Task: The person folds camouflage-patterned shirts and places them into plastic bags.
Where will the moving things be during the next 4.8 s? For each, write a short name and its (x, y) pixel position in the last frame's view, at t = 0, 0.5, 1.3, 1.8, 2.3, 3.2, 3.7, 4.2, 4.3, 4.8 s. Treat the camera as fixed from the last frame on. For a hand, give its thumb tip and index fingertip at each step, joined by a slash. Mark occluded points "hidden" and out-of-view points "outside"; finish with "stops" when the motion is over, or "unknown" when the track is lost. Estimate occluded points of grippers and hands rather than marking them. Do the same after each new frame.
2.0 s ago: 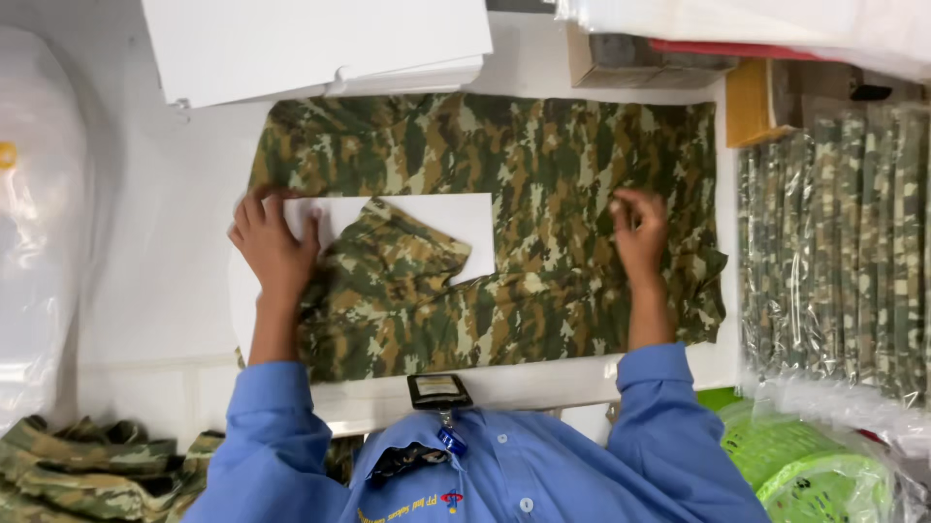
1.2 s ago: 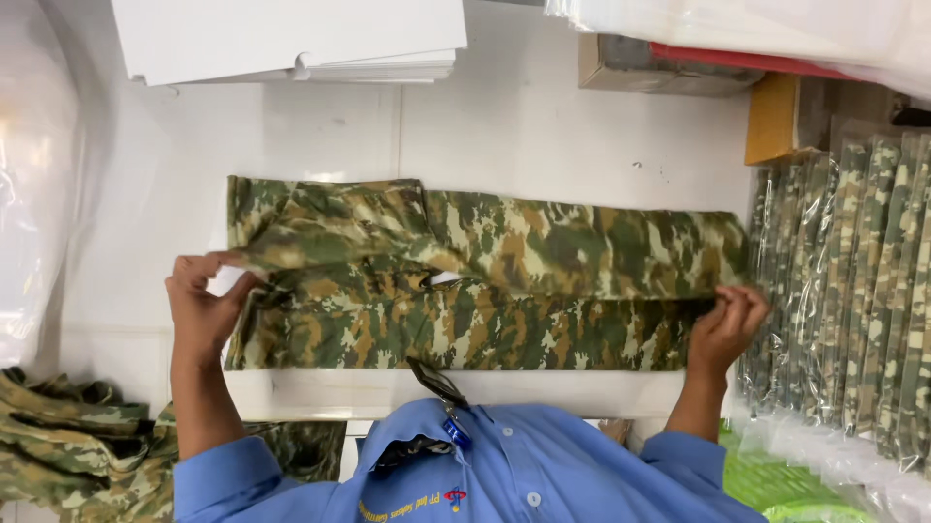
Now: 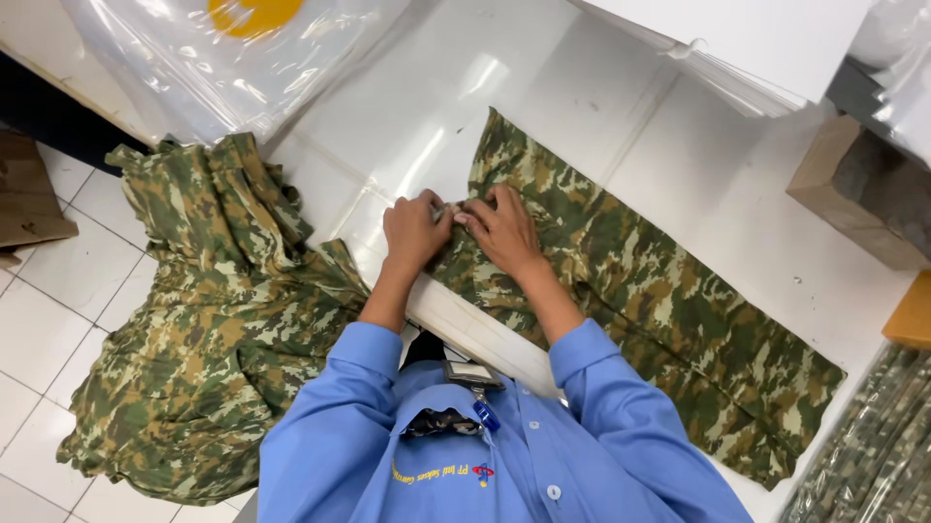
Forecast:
camouflage shirt: (618, 298) (611, 278) (618, 295) (596, 295) (610, 283) (574, 233) (591, 243) (619, 291) (619, 298) (636, 308)
white cardboard insert: (457, 167) (457, 167) (457, 167) (457, 167) (457, 167) (447, 148) (456, 149) (485, 158) (490, 158) (480, 180)
small clear plastic clip: hidden hidden hidden hidden (896, 220) (454, 175) (467, 184) (483, 190) stops
left hand: (455, 213)/(438, 211) (465, 187)/(461, 188) (461, 183)/(450, 177) (466, 185)/(456, 180) (473, 191)/(464, 185) (455, 192)/(446, 202) (456, 191)/(449, 199) (469, 194)/(470, 180) (472, 198)/(476, 180) (593, 326)/(594, 272)
right hand: (467, 217)/(471, 209) (475, 198)/(475, 199) (798, 356)/(834, 349) outside (890, 218)/(895, 225) (452, 164)/(450, 168) (470, 173)/(461, 177) (738, 350)/(771, 343) (808, 428)/(825, 443) (842, 417)/(866, 408)

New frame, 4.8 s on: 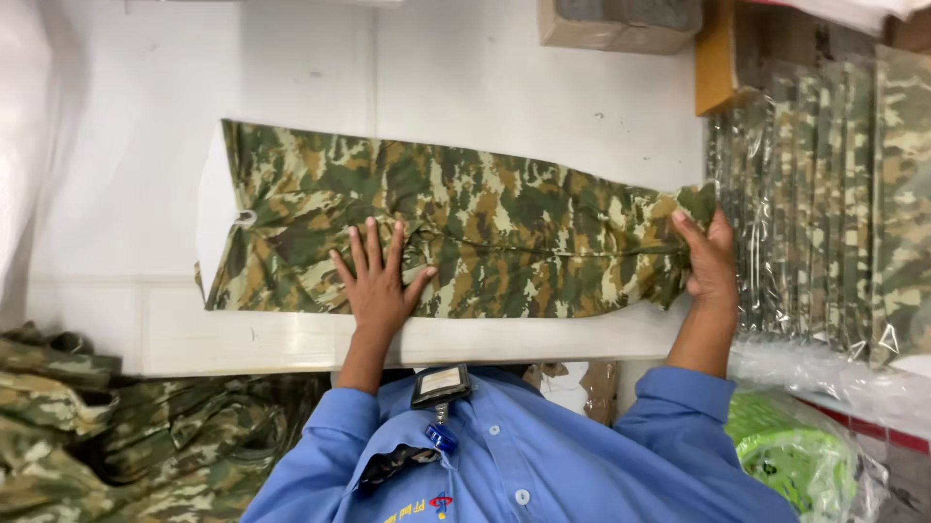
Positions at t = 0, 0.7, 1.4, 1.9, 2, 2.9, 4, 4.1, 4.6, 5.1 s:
camouflage shirt: (458, 232) (340, 204) (430, 218) (421, 193) (418, 193) (424, 211) (467, 162) (443, 148) (458, 170) (452, 168)
white cardboard insert: (215, 211) hidden hidden hidden hidden (387, 76) (339, 178) (349, 234) (426, 285) (439, 288)
left hand: (436, 272)/(401, 224) (232, 236)/(209, 229) (327, 127)/(323, 129) (304, 85)/(303, 97) (309, 93)/(296, 99) (317, 96)/(316, 112) (365, 254)/(363, 259) (393, 302)/(393, 311) (369, 246)/(356, 237) (375, 262)/(351, 254)
right hand: (672, 215)/(689, 195) (394, 162)/(397, 134) (464, 121)/(476, 119) (457, 74)/(470, 78) (456, 75)/(467, 70) (465, 79)/(469, 79) (339, 153)/(355, 127) (335, 205)/(333, 181) (463, 239)/(475, 196) (484, 269)/(474, 249)

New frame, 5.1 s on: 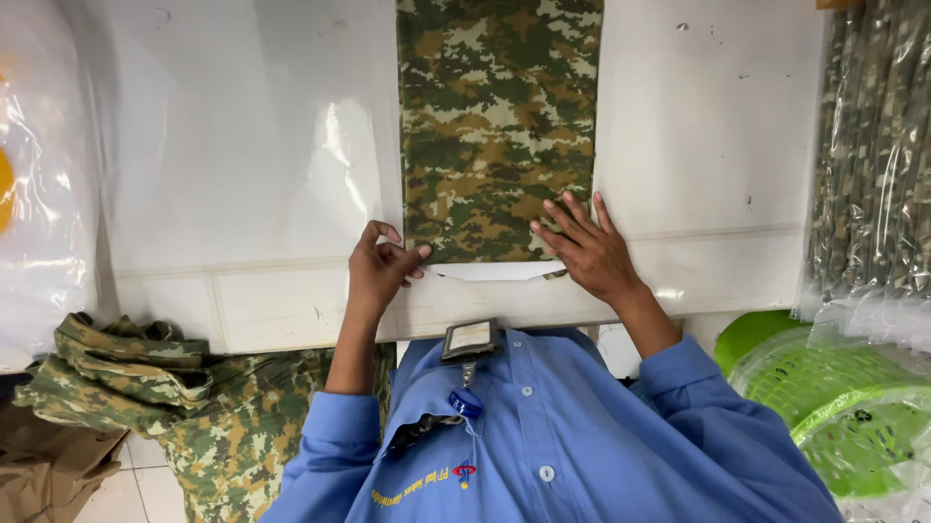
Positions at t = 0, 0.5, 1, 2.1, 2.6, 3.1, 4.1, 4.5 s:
white cardboard insert: (495, 270) (516, 276) stops
clear plastic bag with yellow logo: hidden outside outside (408, 189) (422, 261) (534, 205) outside outside
left hand: (425, 250)/(399, 242) (501, 98)/(475, 107) outside (361, 253)/(345, 269) (392, 281)/(377, 282) (343, 238)/(349, 248) (365, 3)/outside (379, 6)/outside
right hand: (543, 248)/(530, 227) outside outside (346, 300)/(328, 269) (506, 245)/(500, 236) (706, 256)/(684, 230) outside (569, 31)/(578, 22)

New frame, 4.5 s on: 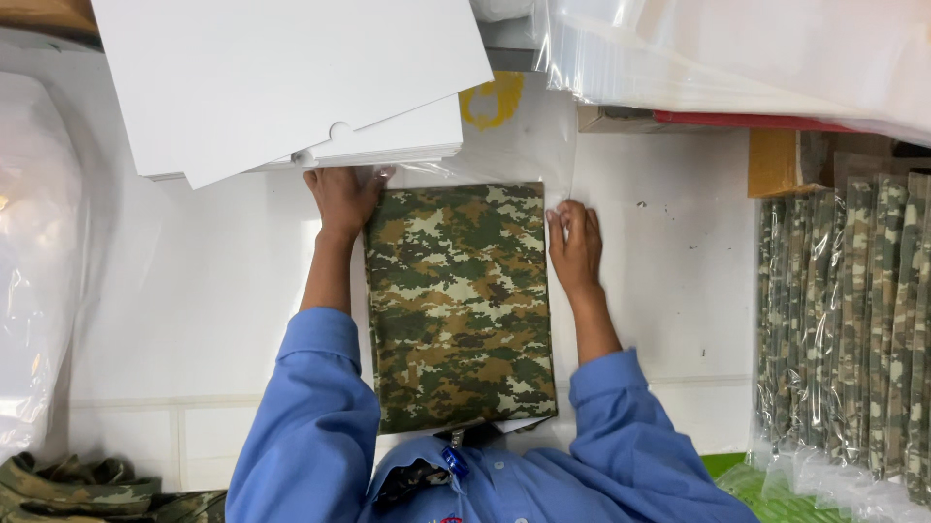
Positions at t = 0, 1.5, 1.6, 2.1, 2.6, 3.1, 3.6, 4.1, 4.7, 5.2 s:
camouflage shirt: (460, 305) (437, 361) (440, 360) (428, 370) (440, 453) (440, 453) (440, 453) (429, 420) (564, 459) outside
white cardboard insert: (502, 426) (477, 472) (484, 470) (497, 461) (485, 468) (473, 475) (461, 481) (468, 479) (540, 494) outside
clear plastic bag with yellow logo: (487, 128) (491, 163) (478, 167) (412, 207) (451, 228) (458, 315) (458, 296) (450, 348) (525, 371) outside
left hand: (384, 173)/(352, 145) (387, 230)/(366, 228) (391, 240)/(371, 225) (348, 322)/(347, 303) (369, 354)/(372, 340) (373, 499)/(386, 489) (369, 466)/(378, 452) outside (491, 463)/(470, 423) outside
right hand: (549, 214)/(557, 210) (380, 234)/(376, 238) (388, 246)/(383, 247) (524, 280)/(535, 255) (550, 349)/(546, 348) (573, 472)/(572, 467) (558, 443)/(554, 439) (561, 503)/(547, 494) (599, 463)/(617, 414) outside

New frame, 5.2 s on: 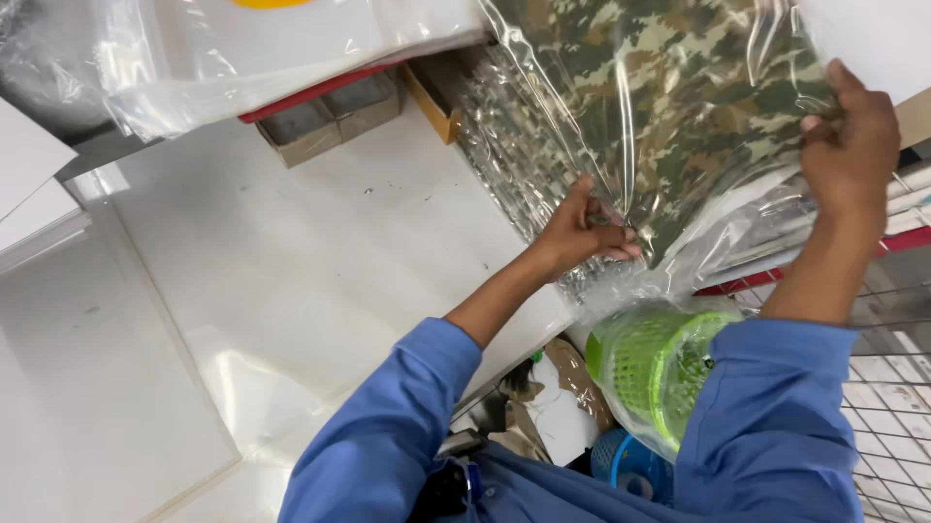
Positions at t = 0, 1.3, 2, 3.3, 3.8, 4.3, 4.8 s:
camouflage shirt: (669, 94) hidden hidden (657, 227) stops
white cardboard insert: (742, 203) hidden hidden (732, 267) hidden hidden hidden
clear plastic bag with yellow logo: (676, 116) hidden hidden (671, 233) stops
camouflage shirt: hidden outside outside (489, 377) (400, 338) (378, 353) (263, 411)
left hand: (627, 229)/(608, 186) outside outside (78, 342)/(99, 295) (283, 260)/(268, 234) (254, 287)/(249, 300) outside
right hand: (818, 116)/(838, 67) outside (512, 465)/(514, 463) (842, 511)/(869, 498) (424, 512)/(412, 507) outside/(373, 455) outside

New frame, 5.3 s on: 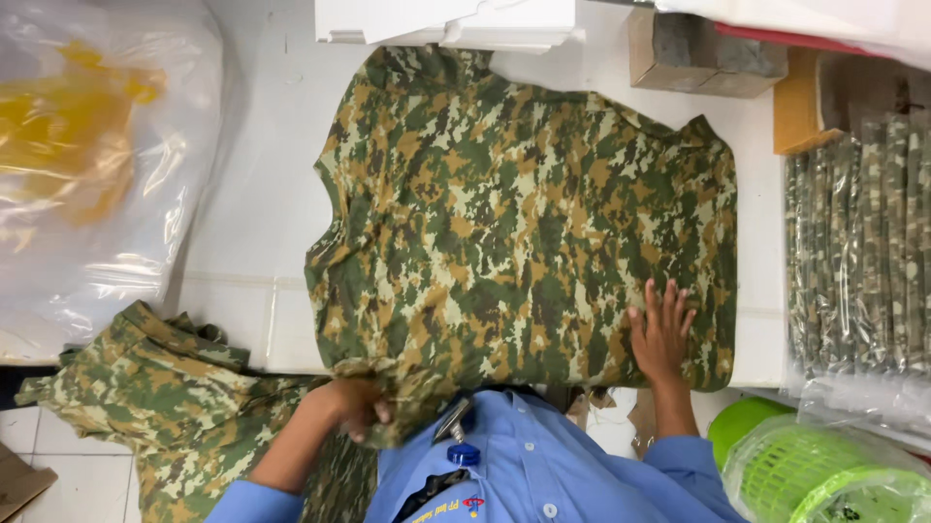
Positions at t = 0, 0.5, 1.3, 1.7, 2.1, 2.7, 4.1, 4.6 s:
camouflage shirt: (524, 240) (544, 218) (533, 208) (521, 226) (498, 253) stops
white cardboard insert: hidden outside outside outside outside outside (409, 240) (416, 243)
left hand: (354, 439)/(384, 416) (399, 182)/(376, 154) (514, 145)/(494, 99) (369, 235)/(332, 201) (337, 241)/(298, 207) (385, 235)/(385, 209) (295, 325)/(292, 322) (294, 346)/(285, 358)
right hand: (634, 311)/(652, 280) (676, 170)/(676, 148) (686, 148)/(708, 137) (618, 227)/(645, 206) (597, 178)/(605, 153) outside (511, 250)/(539, 225) (602, 292)/(637, 272)

